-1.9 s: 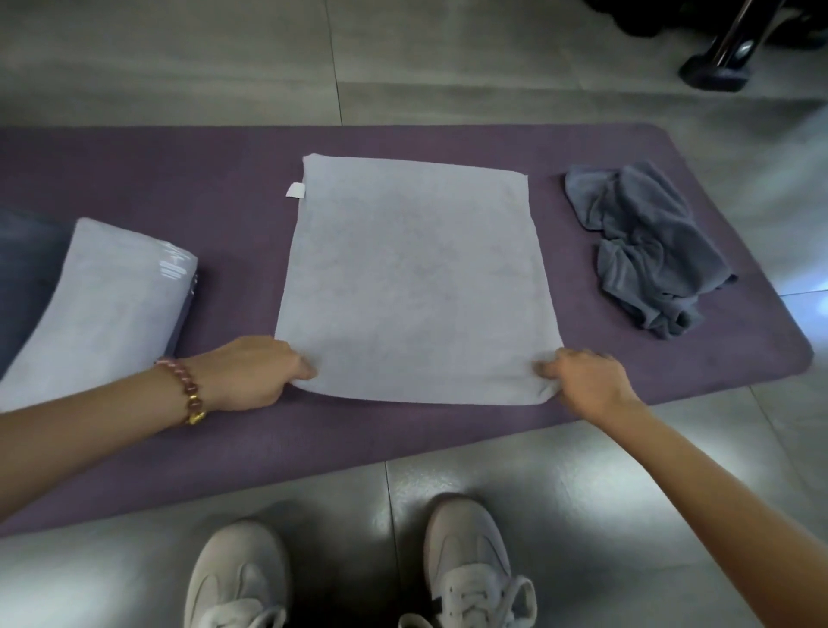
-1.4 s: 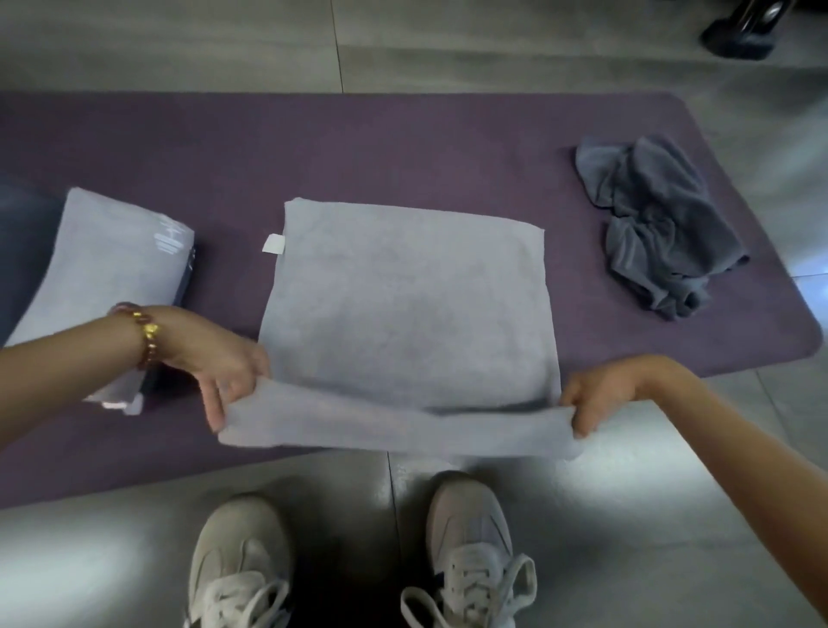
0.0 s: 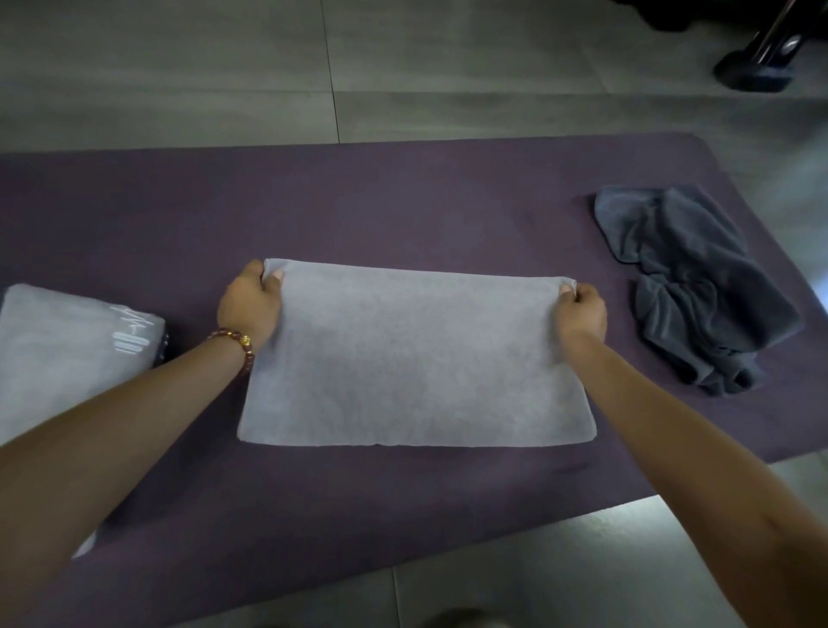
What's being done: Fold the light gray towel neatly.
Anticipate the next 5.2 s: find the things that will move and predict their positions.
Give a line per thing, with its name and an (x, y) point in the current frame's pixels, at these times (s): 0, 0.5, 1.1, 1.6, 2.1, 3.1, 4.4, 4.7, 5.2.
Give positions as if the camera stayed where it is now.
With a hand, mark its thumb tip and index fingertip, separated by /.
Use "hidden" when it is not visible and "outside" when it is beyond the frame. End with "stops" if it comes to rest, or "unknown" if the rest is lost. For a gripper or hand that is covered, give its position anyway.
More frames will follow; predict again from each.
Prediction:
light gray towel: (418, 359) (417, 355) (418, 356) (422, 359) (423, 358) (418, 359) (410, 363) (349, 349) (350, 356)
left hand: (272, 267)/(266, 285) (257, 302)/(257, 325) (264, 393)/(251, 370) (277, 375)/(266, 328) (334, 360)/(324, 305) (341, 322)/(329, 276) (302, 410)/(314, 364) (285, 324)/(307, 332) (301, 378)/(284, 385)
right hand: (571, 285)/(564, 297) (476, 342)/(485, 297) (488, 396)/(488, 353) (512, 376)/(535, 335) (541, 302)/(573, 279) (499, 324)/(520, 285) (518, 373)/(535, 378) (290, 428)/(288, 401) (342, 282)/(338, 248)

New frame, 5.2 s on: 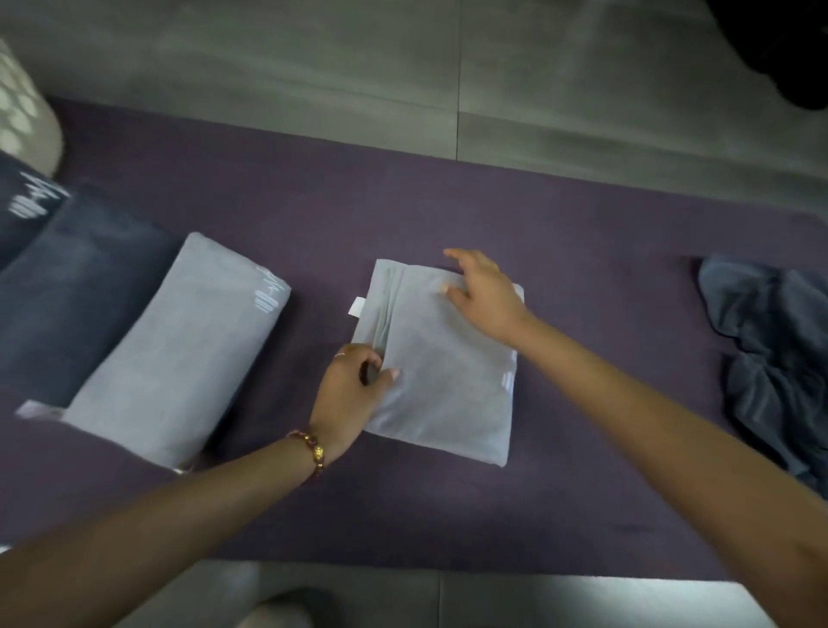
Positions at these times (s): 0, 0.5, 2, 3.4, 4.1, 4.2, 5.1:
light gray towel: (440, 360) (434, 361) (424, 356) (422, 356) (430, 355) stops
left hand: (393, 369)/(378, 372) (377, 372)/(368, 375) (395, 327)/(395, 281) (412, 304)/(409, 259) (365, 425)/(387, 374) (355, 416)/(383, 370) (329, 394)/(373, 367)
right hand: (447, 290)/(449, 258) (410, 275)/(417, 266) (455, 266)/(476, 287) (450, 328)/(471, 279) (480, 443)/(476, 403) (474, 459)/(470, 424) (464, 441)/(449, 386)

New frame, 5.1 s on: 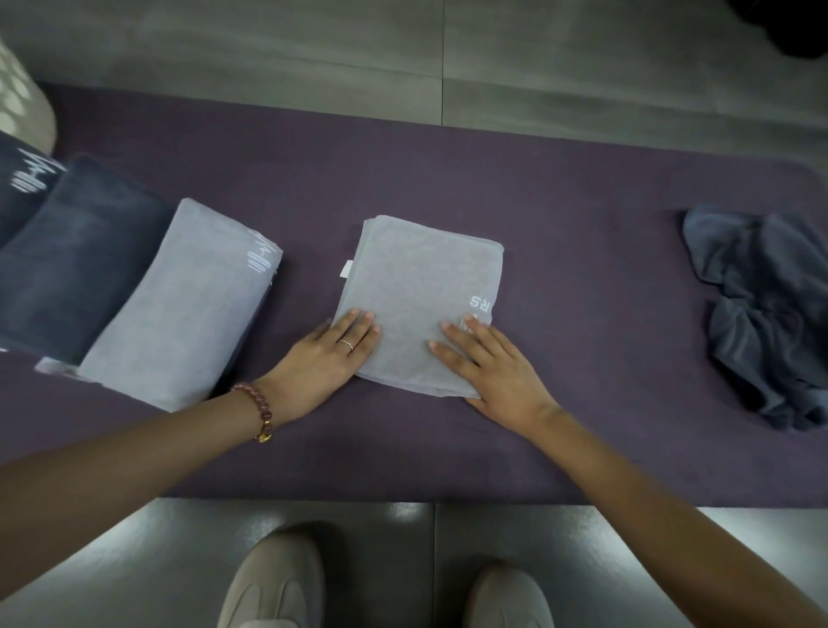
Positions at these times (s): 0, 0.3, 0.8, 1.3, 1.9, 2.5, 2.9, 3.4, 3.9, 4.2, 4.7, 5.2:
light gray towel: (419, 306) (423, 351) (422, 394) (424, 396) (434, 333) (423, 337) (424, 333) (427, 335) (435, 336) (430, 337) (428, 337) (433, 331)
left hand: (325, 349)/(366, 322) (342, 416)/(374, 391) (343, 464)/(393, 419) (356, 436)/(398, 396) (368, 301)/(369, 315) (382, 296)/(380, 291) (383, 288)/(373, 296) (402, 302)/(412, 267) (433, 342)/(434, 294) (437, 343)/(433, 298) (395, 334)/(397, 294) (378, 326)/(350, 316)
right hand: (456, 390)/(438, 337) (483, 440)/(453, 387) (470, 468)/(446, 413) (478, 462)/(464, 404) (499, 318)/(494, 345) (476, 316)/(488, 313) (483, 299)/(494, 305) (477, 294)/(489, 300) (482, 304)/(495, 295) (446, 329)/(455, 301) (451, 337)/(486, 296) (475, 323)/(469, 326)

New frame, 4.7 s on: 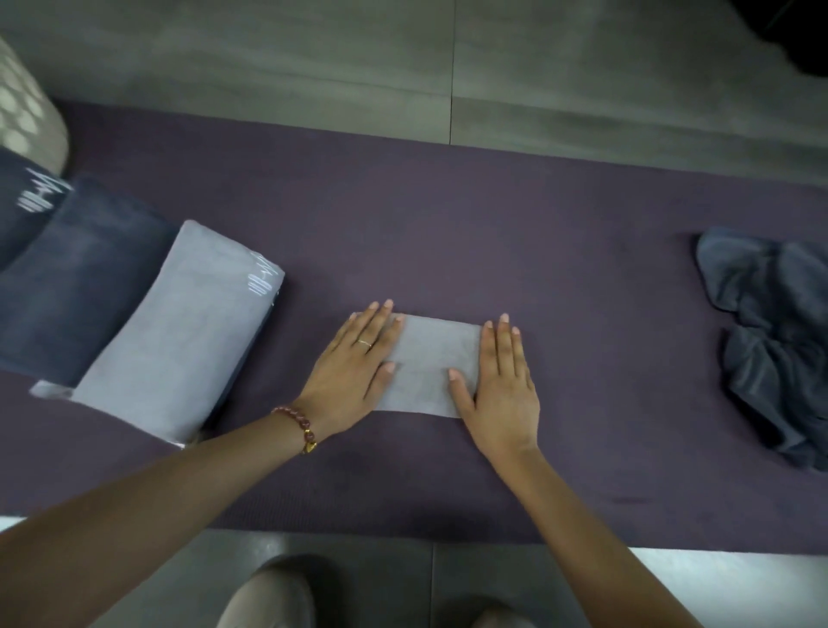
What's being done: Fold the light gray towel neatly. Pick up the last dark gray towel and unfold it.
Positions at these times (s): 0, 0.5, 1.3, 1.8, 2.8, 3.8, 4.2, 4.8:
light gray towel: (430, 364) (425, 366) (320, 182) (343, 214) (410, 245) stops
dark gray towel: (772, 339) (772, 339) (772, 339) (772, 339) (810, 336) (636, 356) (673, 351) (662, 327)
left hand: (395, 360)/(399, 318) (378, 351)/(351, 340) (395, 271)/(366, 226) (380, 267)/(357, 220) (622, 376)/(634, 380) (548, 266)/(538, 277) (599, 328)/(567, 260) (553, 278)/(573, 253)
right hand: (453, 365)/(490, 322) (478, 352)/(472, 354) (369, 191)/(372, 155) (362, 213)/(348, 185) (803, 430)/(818, 413) (647, 347)/(624, 355) (679, 287)/(662, 265) (667, 276)/(701, 225)

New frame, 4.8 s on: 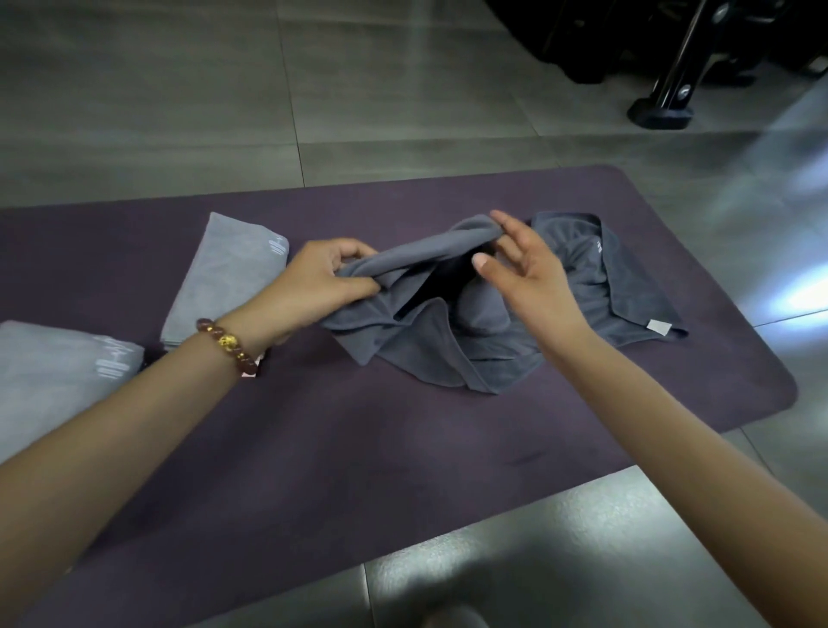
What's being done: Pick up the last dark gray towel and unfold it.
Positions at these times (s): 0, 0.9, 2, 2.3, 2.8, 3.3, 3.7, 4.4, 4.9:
dark gray towel: (481, 304) (484, 327) (500, 350) (513, 359) (793, 43) outside hidden outside outside
left hand: (383, 287)/(392, 262) (343, 272)/(360, 225) (393, 424)/(379, 414) (428, 414)/(434, 366) (604, 232)/(639, 180) unknown
right hand: (471, 262)/(488, 216) (403, 398)/(390, 380) (389, 481)/(403, 376) (439, 413)/(424, 377) outside unknown

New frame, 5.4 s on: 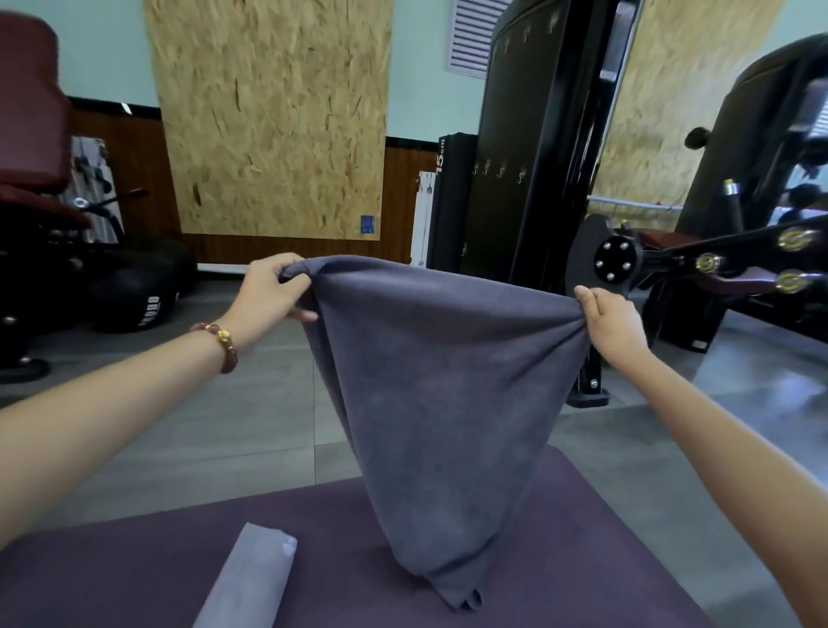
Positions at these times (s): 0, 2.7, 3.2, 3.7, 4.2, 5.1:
dark gray towel: (440, 408) (412, 372) (449, 287) (423, 513) outside outside
left hand: (305, 274)/(315, 275) (324, 245)/(335, 242) (328, 219)/(353, 208) unknown
right hand: (582, 286)/(583, 314) (560, 255)/(549, 248) (584, 197)/(570, 185) unknown

